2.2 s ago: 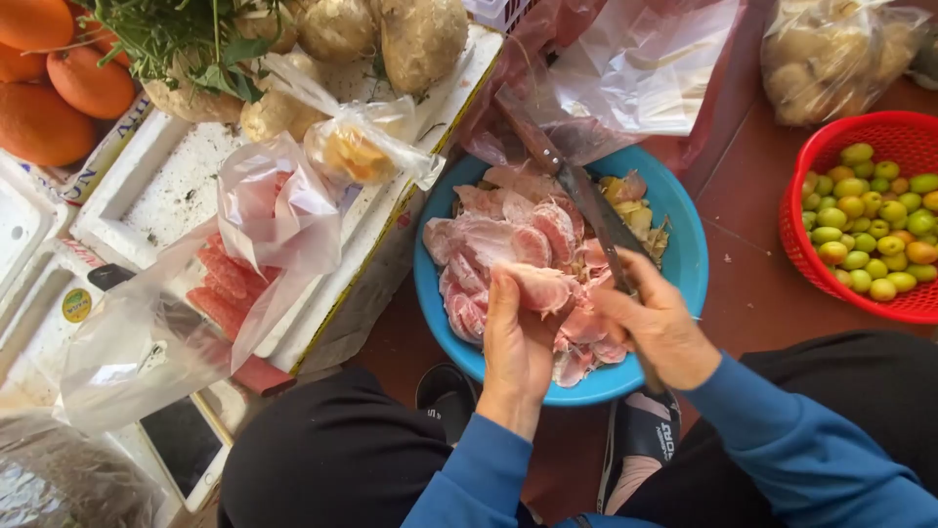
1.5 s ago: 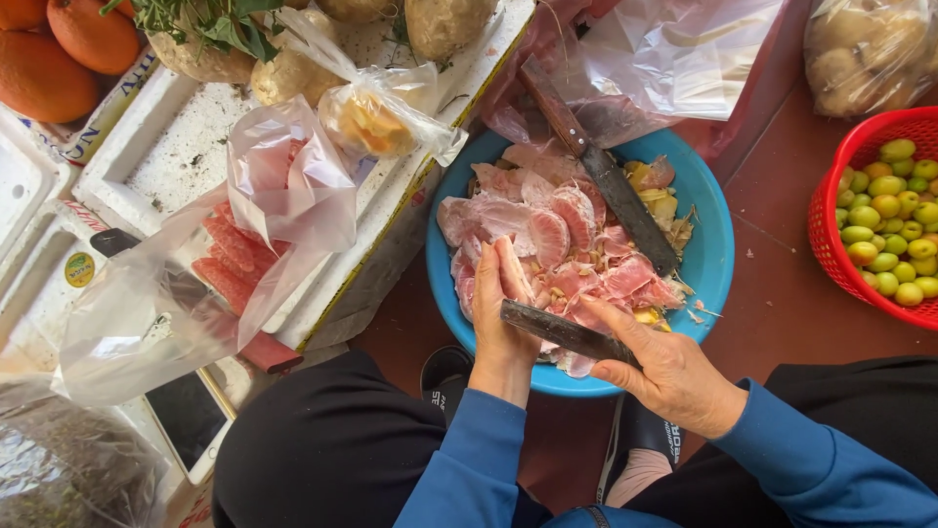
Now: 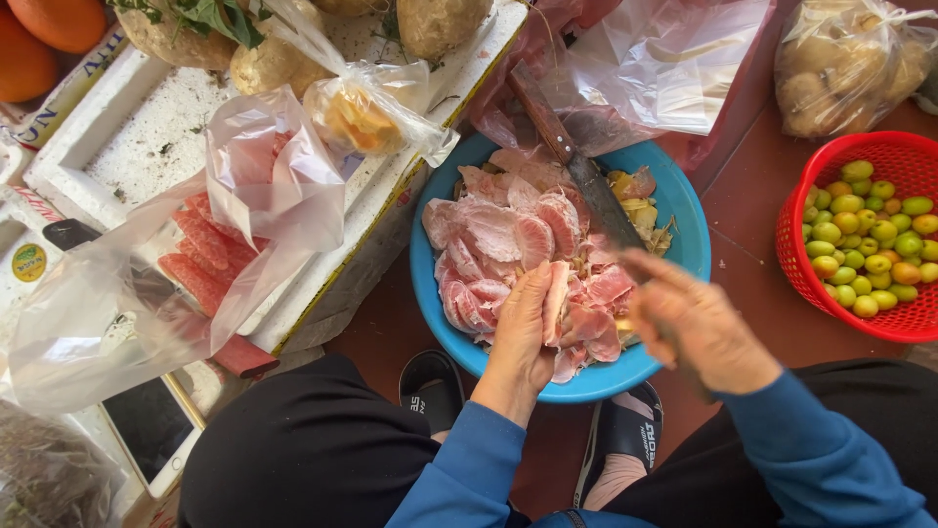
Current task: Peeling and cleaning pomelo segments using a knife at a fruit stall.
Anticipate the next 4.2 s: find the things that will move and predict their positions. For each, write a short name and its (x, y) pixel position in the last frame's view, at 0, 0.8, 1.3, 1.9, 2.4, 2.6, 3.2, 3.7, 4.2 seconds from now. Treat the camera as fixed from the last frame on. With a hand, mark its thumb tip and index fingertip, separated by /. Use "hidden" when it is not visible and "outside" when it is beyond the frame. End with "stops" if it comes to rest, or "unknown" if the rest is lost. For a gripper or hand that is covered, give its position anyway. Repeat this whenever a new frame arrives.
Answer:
pink pomelo segment: (555, 302) (543, 279) (557, 286) (568, 306) (547, 288) (549, 292) (564, 312) (572, 323) (555, 305)
small knife with light wooden handle: (667, 326) (599, 340) (593, 334) (627, 320) (604, 339) (606, 336) (607, 314) (661, 302) (587, 350)
left hand: (550, 258)/(551, 285) (532, 252)/(533, 275) (554, 257)/(553, 281) (563, 260)/(565, 280) (542, 258)/(537, 297) (545, 260)/(539, 306) (562, 267)/(573, 253) (577, 277)/(591, 264) (531, 263)/(550, 267)
right hand: (652, 291)/(626, 252) (587, 358)/(582, 287) (584, 351)/(568, 296) (638, 316)/(596, 284) (598, 359)/(594, 276) (599, 355)/(594, 284) (602, 337)/(585, 289) (652, 261)/(618, 232) (591, 295)/(598, 300)

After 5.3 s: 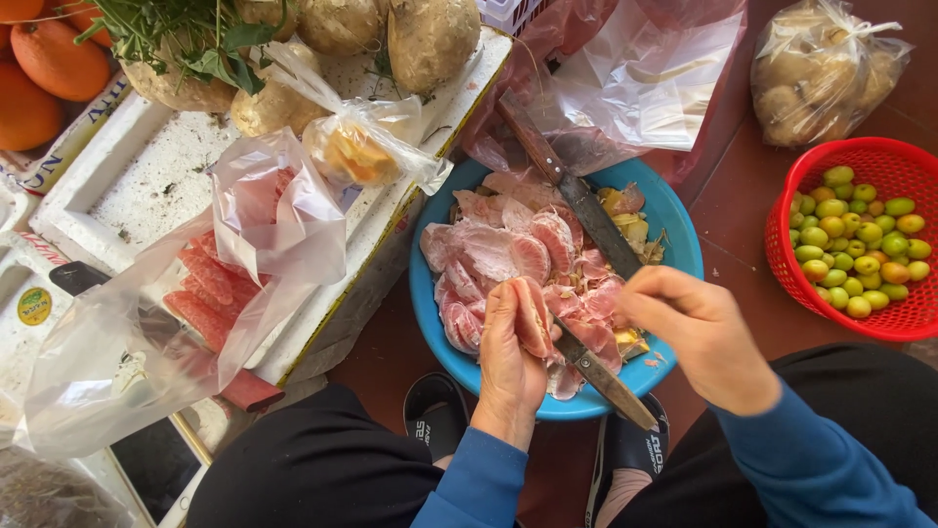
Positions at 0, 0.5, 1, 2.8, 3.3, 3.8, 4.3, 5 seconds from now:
pink pomelo segment: (533, 318) (487, 313) (403, 220) (359, 200) (357, 223) (364, 215) (475, 237) (513, 232)
left hand: (509, 282)/(522, 298) (459, 281)/(472, 285) (364, 184)/(385, 189) (318, 160)/(349, 196) (325, 179)/(340, 255) (330, 170)/(341, 243) (457, 184)/(463, 231) (497, 183)/(518, 182)
right hand: (621, 302)/(614, 309) (695, 434)/(663, 439) (676, 448)/(652, 456) unknown

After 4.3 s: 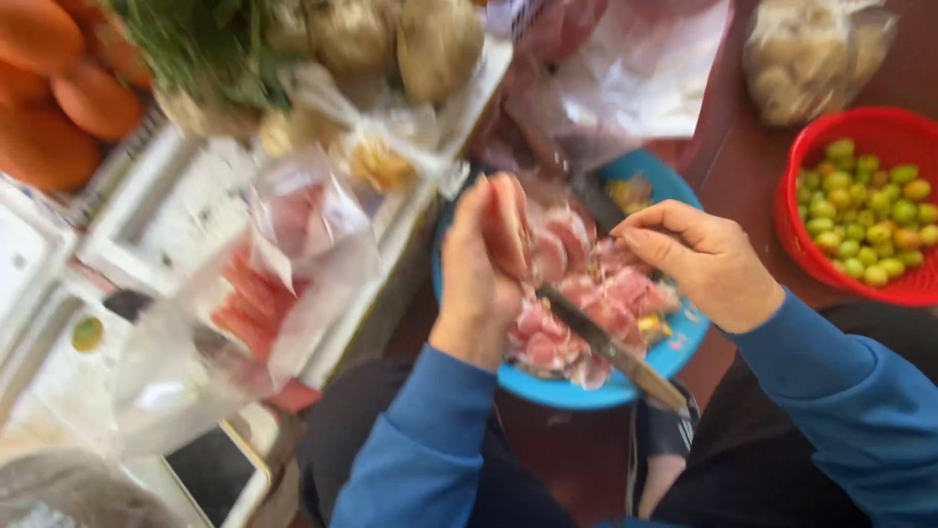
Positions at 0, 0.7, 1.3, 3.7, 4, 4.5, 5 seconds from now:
pink pomelo segment: (507, 226) (539, 221) (558, 195) (502, 193) (547, 198) (582, 192) (598, 183)
left hand: (487, 177)/(495, 221) (520, 176)/(539, 174) (556, 171)/(568, 161) (492, 164)/(512, 165) (559, 180)/(533, 153) (572, 162)/(563, 145) (594, 178)/(583, 152)
right hand: (625, 240)/(615, 237) (556, 214)/(549, 212) (568, 188)/(561, 207) (630, 241)/(631, 235) (588, 248)/(561, 176) (642, 164)/(628, 108) (640, 159)/(631, 152)

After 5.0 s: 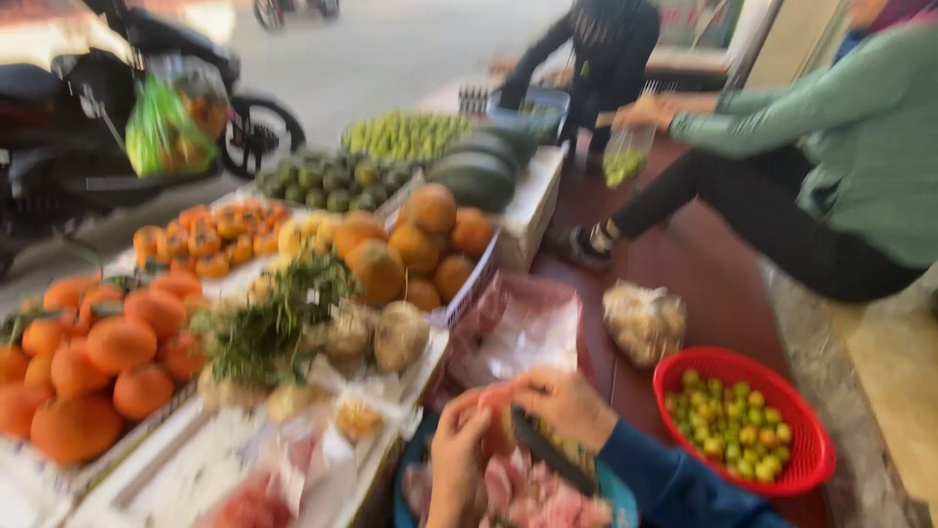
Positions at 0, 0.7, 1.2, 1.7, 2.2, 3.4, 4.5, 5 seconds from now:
pink pomelo segment: (495, 414) (500, 422) (502, 421) (501, 424) (499, 424) (495, 423) (456, 421) (461, 417)
left hand: (490, 410)/(483, 395) (498, 416)/(484, 402) (500, 416)/(486, 401) (502, 418)/(486, 401) (504, 420)/(486, 405) (505, 421)/(494, 392) (435, 407)/(435, 387) (441, 400)/(448, 393)
right hand: (517, 396)/(511, 393) (520, 397)/(515, 392) (526, 404)/(521, 399) (524, 405)/(521, 405) (521, 406)/(520, 407) (510, 425)/(501, 420) (470, 447)/(476, 439) (499, 412)/(503, 408)

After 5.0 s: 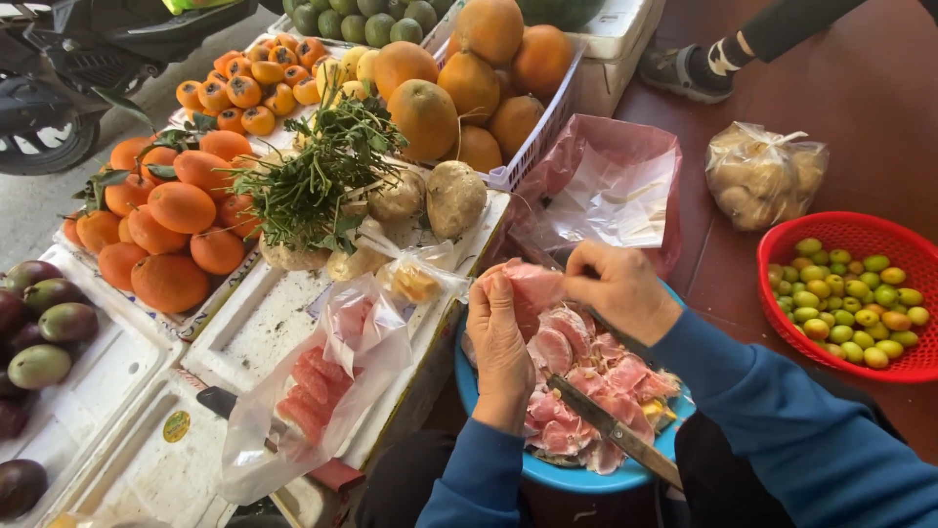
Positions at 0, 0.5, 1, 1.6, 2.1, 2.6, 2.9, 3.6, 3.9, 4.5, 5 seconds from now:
pink pomelo segment: (516, 290) (549, 304) (522, 304) (494, 300) (538, 296) (552, 299) (554, 299) (564, 305) (562, 308) (562, 314) (559, 303)
left hand: (492, 274)/(502, 264) (539, 282)/(545, 278) (498, 274)/(507, 265) (453, 271)/(485, 254) (517, 278)/(522, 253) (539, 282)/(530, 263) (543, 276)/(537, 260) (561, 278)/(554, 262) (553, 281)/(544, 273) (555, 279)/(556, 273) (546, 275)/(545, 266)
right hand: (562, 285)/(567, 281) (561, 301)/(549, 267) (563, 282)/(561, 274) (590, 371)/(581, 331) (554, 295)/(556, 287) (556, 293)/(555, 282) (564, 288)/(561, 279) (577, 288)/(574, 279) (570, 294)/(569, 286) (575, 296)/(574, 284) (586, 299)/(595, 302)

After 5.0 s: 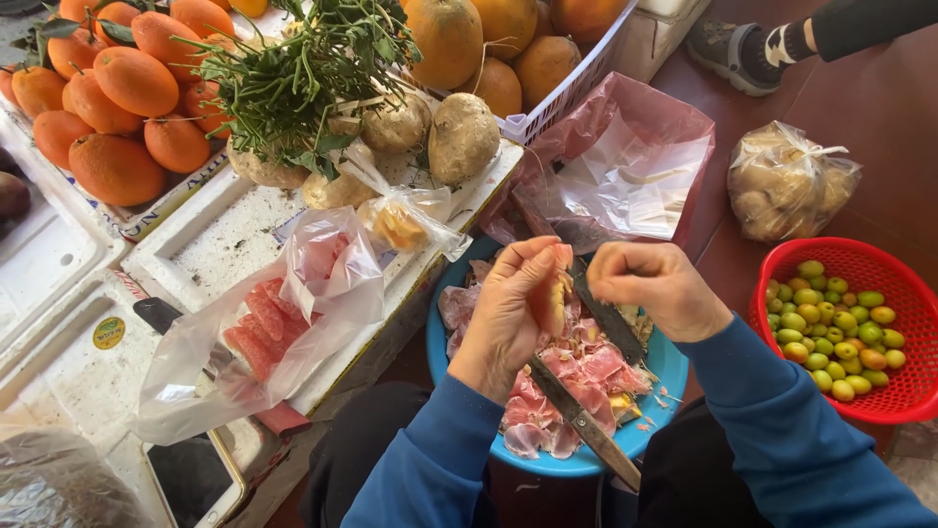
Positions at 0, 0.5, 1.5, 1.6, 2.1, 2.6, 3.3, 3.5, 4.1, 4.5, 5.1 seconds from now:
pink pomelo segment: (557, 286) (563, 290) (559, 258) (560, 257) (566, 251) (578, 251) (578, 245) (576, 245) (526, 257) (506, 266) (460, 282)
left hand: (551, 252)/(550, 241) (559, 248)/(559, 237) (561, 283)/(553, 222) (564, 281)/(551, 227) (570, 260)/(541, 214) (589, 278)/(561, 216) (587, 275)/(562, 215) (582, 272)/(558, 207) (511, 243)/(527, 207) (469, 233)/(509, 213) (417, 240)/(456, 221)
right hand: (591, 289)/(600, 294) (576, 289)/(576, 275) (573, 280)/(580, 269) (585, 276)/(590, 270) (586, 269)/(586, 260) (603, 262)/(599, 258) (602, 273)/(598, 270) (603, 268)/(594, 274) (615, 267)/(610, 247) (587, 354)/(578, 322) (587, 440)/(568, 383)

